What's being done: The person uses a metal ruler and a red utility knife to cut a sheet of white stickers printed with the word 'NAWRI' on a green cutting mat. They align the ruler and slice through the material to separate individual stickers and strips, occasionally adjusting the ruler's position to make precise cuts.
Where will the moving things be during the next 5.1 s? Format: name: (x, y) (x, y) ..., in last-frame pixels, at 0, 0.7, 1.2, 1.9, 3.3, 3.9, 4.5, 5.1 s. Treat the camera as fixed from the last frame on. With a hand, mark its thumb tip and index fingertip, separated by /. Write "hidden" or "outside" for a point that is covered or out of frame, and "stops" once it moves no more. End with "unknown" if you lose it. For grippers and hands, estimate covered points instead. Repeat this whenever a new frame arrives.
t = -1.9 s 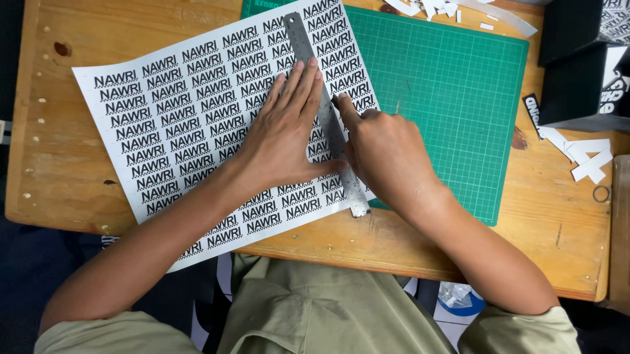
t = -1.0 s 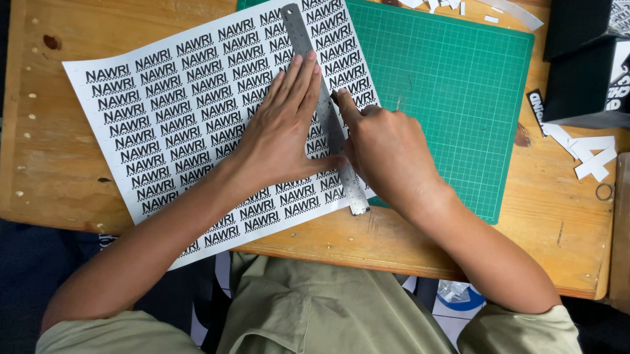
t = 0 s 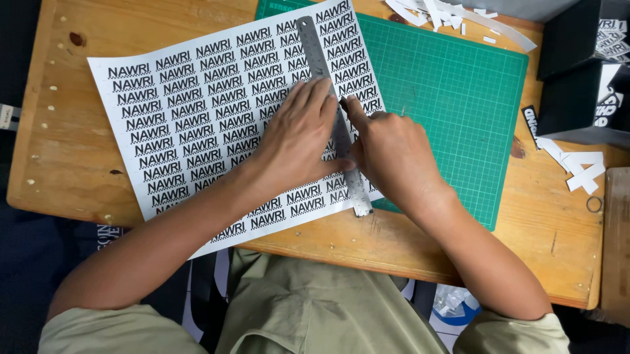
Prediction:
red utility knife: (345, 105) (359, 150) (359, 149) (369, 190) (405, 77) (417, 96) stops
narrow strip of NAWRI stickers: hidden hidden hidden hidden (367, 94) (382, 101) stops
left hand: (356, 170)/(334, 96) (355, 165)/(335, 105) (361, 176)/(345, 116) (359, 179)/(343, 125) (344, 131)/(340, 92) (332, 147)/(332, 84) (330, 146)/(321, 77) (331, 145)/(326, 82)
right hand: (367, 141)/(352, 101) (378, 187)/(367, 143) (376, 186)/(366, 142) (389, 234)/(378, 192) (386, 107)/(412, 82) (396, 118)/(412, 105) (397, 113)/(409, 104) (397, 113)/(407, 103)

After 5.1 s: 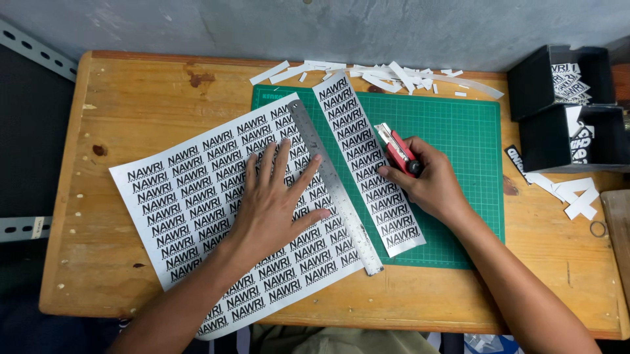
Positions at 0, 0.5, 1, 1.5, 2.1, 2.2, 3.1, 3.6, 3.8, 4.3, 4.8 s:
white NAWRI sticker sheet: (241, 212) (241, 212) (241, 212) (241, 212) (241, 218) (241, 220) (297, 208) (295, 206) (294, 199) (288, 187) (286, 189)
metal ruler: (334, 186) (334, 186) (334, 186) (334, 186) (334, 186) (334, 186) (359, 187) (346, 181) (345, 175) (338, 167) (336, 170)
red utility knife: (398, 150) (397, 150) (405, 152) (417, 145) (443, 134) (454, 130) (372, 176) (370, 195) (367, 190) (369, 192) (368, 196)
narrow strip of NAWRI stickers: (369, 164) (368, 163) (368, 173) (381, 163) (423, 151) (427, 149) stops
left hand: (330, 212)/(317, 156) (329, 213)/(316, 156) (329, 210)/(314, 157) (331, 218)/(314, 158) (327, 236)/(316, 160) (327, 236)/(317, 161) (372, 225)/(345, 177) (357, 212)/(333, 137) (356, 206)/(332, 131) (346, 199)/(327, 122) (345, 199)/(323, 124)
right hand: (386, 169)/(394, 158) (385, 169)/(393, 158) (385, 177)/(386, 165) (395, 167)/(400, 158) (437, 155)/(451, 148) (450, 149)/(465, 146) (369, 194)/(366, 167) (364, 210)/(379, 193) (361, 203)/(377, 189) (362, 213)/(379, 190) (361, 215)/(379, 192)

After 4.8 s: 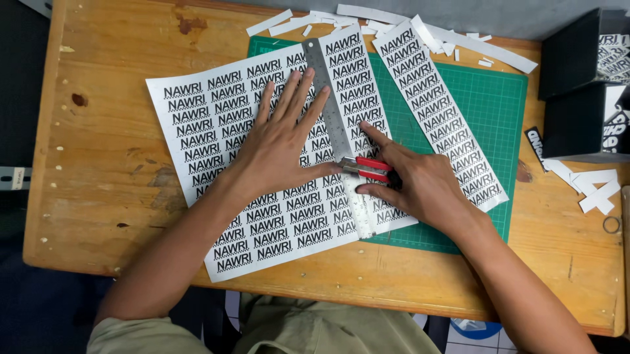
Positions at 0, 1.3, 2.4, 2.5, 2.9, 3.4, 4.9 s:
right hand: (361, 189)/(382, 166) (360, 191)/(381, 171) (360, 204)/(367, 159) (361, 204)/(366, 155) (361, 204)/(373, 164) (360, 203)/(378, 171) (361, 203)/(379, 173)

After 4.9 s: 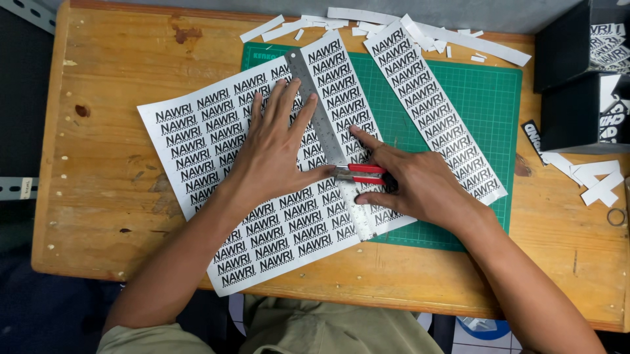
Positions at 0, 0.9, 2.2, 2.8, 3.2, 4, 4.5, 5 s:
right hand: (356, 202)/(374, 172) (356, 201)/(380, 175) (353, 201)/(382, 177) (354, 201)/(381, 178) (355, 202)/(380, 178) (369, 201)/(377, 181) stops

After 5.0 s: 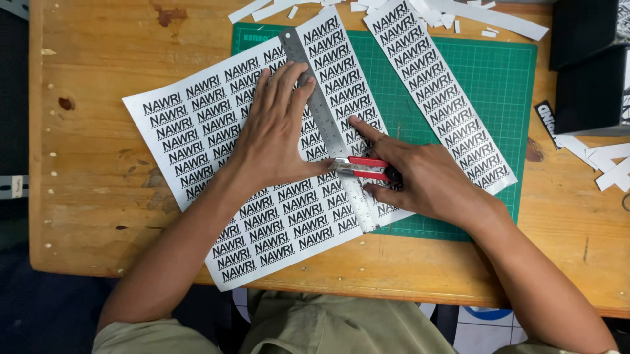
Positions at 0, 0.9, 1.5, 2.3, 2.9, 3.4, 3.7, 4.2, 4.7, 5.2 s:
red utility knife: (366, 168) (364, 167) (368, 159) (314, 49) (308, 46) (314, 51) (320, 46) stops
left hand: (347, 174)/(313, 81) (346, 177)/(314, 78) (341, 148)/(312, 75) (344, 148)/(309, 64) (345, 150)/(306, 59) (346, 148)/(309, 59) (343, 148)/(309, 59) (342, 147)/(310, 61) (345, 147)/(312, 73) (343, 148)/(312, 73)
right hand: (372, 193)/(382, 173) (364, 190)/(368, 162) (364, 189)/(351, 124) (318, 61)/(308, 23) (320, 58)/(312, 26) (330, 70)/(319, 46) (341, 58)/(327, 53) (340, 58)/(331, 52) (336, 60)/(330, 54) (335, 60)/(330, 52)

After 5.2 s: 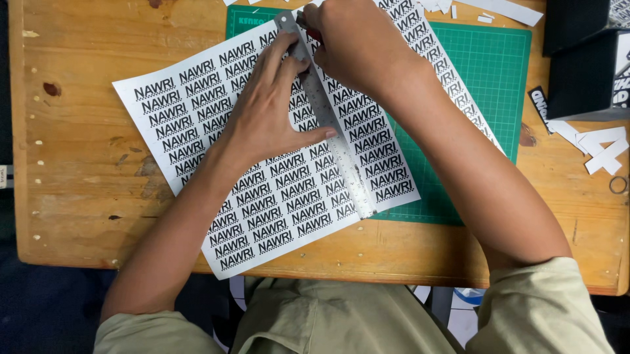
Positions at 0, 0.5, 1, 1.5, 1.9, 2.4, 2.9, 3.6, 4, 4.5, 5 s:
red utility knife: (312, 30) (310, 31) (314, 45) (323, 74) (338, 110) (329, 97) (327, 95) (328, 95) (328, 96) (334, 112) (360, 170)
left hand: (339, 135)/(307, 58) (340, 133)/(309, 59) (336, 135)/(306, 65) (336, 135)/(304, 72) (334, 138)/(304, 77) (341, 153)/(303, 61) (353, 169)/(303, 61) (353, 169)/(306, 62) (352, 168)/(306, 64) (351, 164)/(305, 61) (350, 162)/(314, 73)
right hand: (330, 46)/(326, 37) (327, 46)/(323, 40) (337, 55)/(331, 51) (349, 94)/(323, 62) (352, 129)/(333, 96) (354, 134)/(335, 92) (354, 135)/(335, 93) (353, 139)/(337, 95) (355, 138)/(337, 97) (345, 156)/(339, 106) (380, 213)/(369, 166)

